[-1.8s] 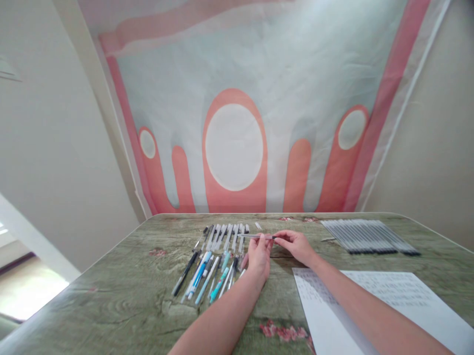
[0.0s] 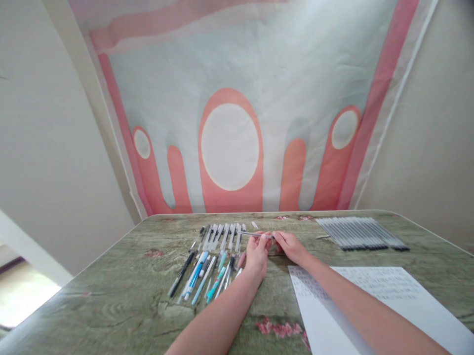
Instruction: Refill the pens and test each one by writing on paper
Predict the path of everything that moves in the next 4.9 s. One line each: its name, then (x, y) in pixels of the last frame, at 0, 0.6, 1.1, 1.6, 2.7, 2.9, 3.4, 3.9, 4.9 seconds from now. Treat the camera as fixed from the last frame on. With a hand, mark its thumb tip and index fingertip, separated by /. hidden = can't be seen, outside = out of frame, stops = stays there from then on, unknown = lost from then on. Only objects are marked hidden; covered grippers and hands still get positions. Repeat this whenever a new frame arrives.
clear gel pen: (256, 234) (256, 233) (256, 234) (256, 234) (257, 233) (257, 233) (267, 232) (298, 223) (368, 261)
sheet of paper with handwriting: (370, 311) (370, 311) (370, 311) (370, 311) (370, 311) (370, 311) (370, 311) (388, 308) (368, 305)
left hand: (266, 235)/(261, 233) (264, 234)/(260, 234) (263, 234)/(259, 233) (264, 234)/(260, 233) (266, 234)/(262, 233) (266, 235)/(262, 233) (273, 236)/(275, 236) (315, 285)/(315, 276) (305, 293)/(307, 262)
right hand: (276, 234)/(276, 246) (274, 238)/(272, 239) (274, 238)/(273, 238) (273, 238)/(273, 239) (276, 236)/(277, 244) (276, 234)/(276, 245) (279, 231)/(274, 224) (293, 220)/(289, 212) (343, 263)/(347, 269)

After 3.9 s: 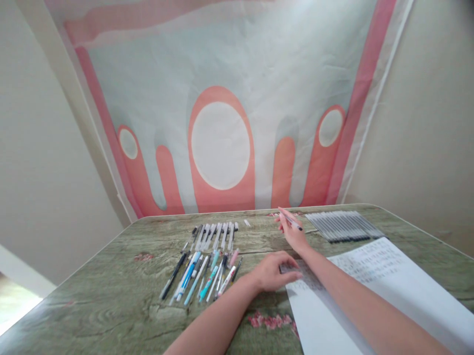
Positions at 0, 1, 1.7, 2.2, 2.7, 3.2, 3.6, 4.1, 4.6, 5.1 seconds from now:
clear gel pen: (287, 220) (351, 252) (348, 256) (349, 256) (348, 256) (349, 256) (349, 255) (348, 255) (349, 253) (284, 233)
sheet of paper with handwriting: (367, 294) (350, 293) stops
left hand: (303, 278)/(303, 270) (294, 286)/(296, 257) stops
right hand: (283, 217)/(279, 209) (329, 255)/(332, 261) (332, 262)/(336, 267) (333, 263)/(337, 268) (333, 263)/(337, 268) (332, 262)/(337, 267) (332, 262)/(338, 268) (333, 263)/(338, 268) (330, 257)/(333, 261) (276, 233)/(270, 231)

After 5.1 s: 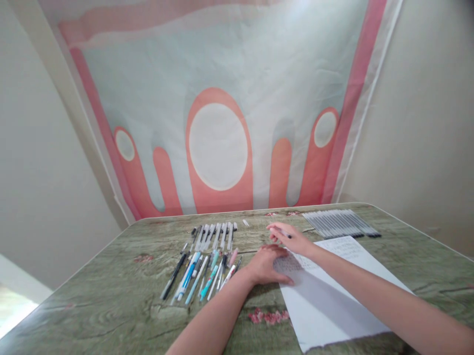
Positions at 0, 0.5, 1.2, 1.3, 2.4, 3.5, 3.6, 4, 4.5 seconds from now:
clear gel pen: (281, 232) (254, 226) (275, 226) (278, 229) (283, 234) (282, 240) (282, 240) (283, 239) (288, 235)
left hand: (294, 288)/(292, 256) (291, 284)/(290, 258) (290, 281)/(289, 257) (289, 274)/(288, 256) (271, 238)/(273, 242) (272, 240)/(273, 244) (272, 240)/(272, 244) (269, 238)/(270, 242) (264, 237)/(264, 239)
right hand: (273, 232)/(268, 230) (251, 230)/(247, 228) (266, 232)/(265, 227) (270, 233)/(269, 228) (275, 238)/(275, 235) (276, 242)/(273, 240) (276, 242)/(273, 240) (276, 241)/(271, 234) (278, 233)/(277, 234)

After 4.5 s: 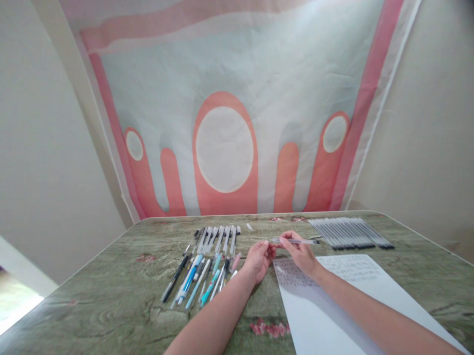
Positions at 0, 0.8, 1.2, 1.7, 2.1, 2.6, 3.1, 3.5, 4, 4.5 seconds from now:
translucent white pen cap: (249, 228) (249, 228) (249, 228) (249, 228) (249, 228) (249, 228) (257, 231) (264, 233) (274, 236) (276, 238)
left hand: (269, 242)/(269, 244) (271, 242)/(271, 246) (271, 242)/(271, 246) (272, 243)/(270, 246) (272, 243)/(271, 246) (272, 242)/(273, 246) (253, 226)/(257, 225) (260, 231)/(261, 226) (274, 237)/(273, 236) (275, 237)/(274, 235)

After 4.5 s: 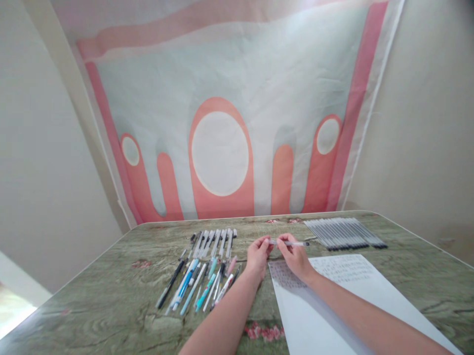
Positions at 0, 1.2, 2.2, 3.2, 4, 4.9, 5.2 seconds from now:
clear gel pen: (286, 243) (270, 244) (268, 243) (313, 232) (312, 235) hidden hidden
translucent white pen cap: (270, 241) (256, 233) (256, 233) hidden (304, 227) hidden hidden
left hand: (270, 240)/(269, 238) (260, 235)/(253, 231) (265, 237)/(252, 229) (297, 273)/(295, 260) (294, 272)/(289, 259) (231, 240)/(233, 239) (235, 241)/(236, 240)
right hand: (280, 241)/(279, 244) (276, 249)/(269, 245) (275, 252)/(267, 245) (316, 234)/(315, 232) (305, 237)/(309, 235) (290, 246)/(286, 242) (289, 246)/(286, 243)

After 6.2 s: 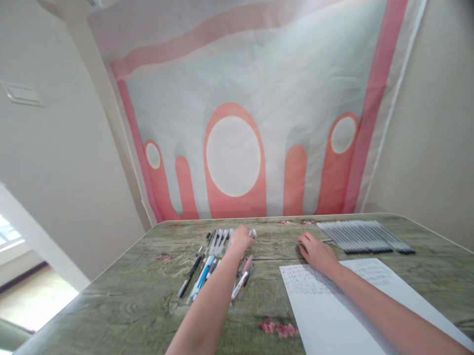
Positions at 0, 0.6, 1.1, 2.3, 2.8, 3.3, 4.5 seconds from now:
clear pen barrel: hidden (279, 247) (270, 242) (259, 240) (279, 243) (283, 248) (283, 246)
thin black ink refill: hidden (278, 240) (281, 242) (286, 241) (283, 242) stops
left hand: (250, 242)/(247, 233) (279, 239)/(279, 236) (268, 237)/(265, 236) (255, 238)/(256, 240) (275, 241)/(278, 242) stops
right hand: (303, 246)/(300, 244) (290, 246)/(288, 250) (291, 249)/(292, 253) (302, 243)/(300, 245) (297, 238)/(297, 240) (266, 235)/(264, 237) (302, 236)/(301, 238)

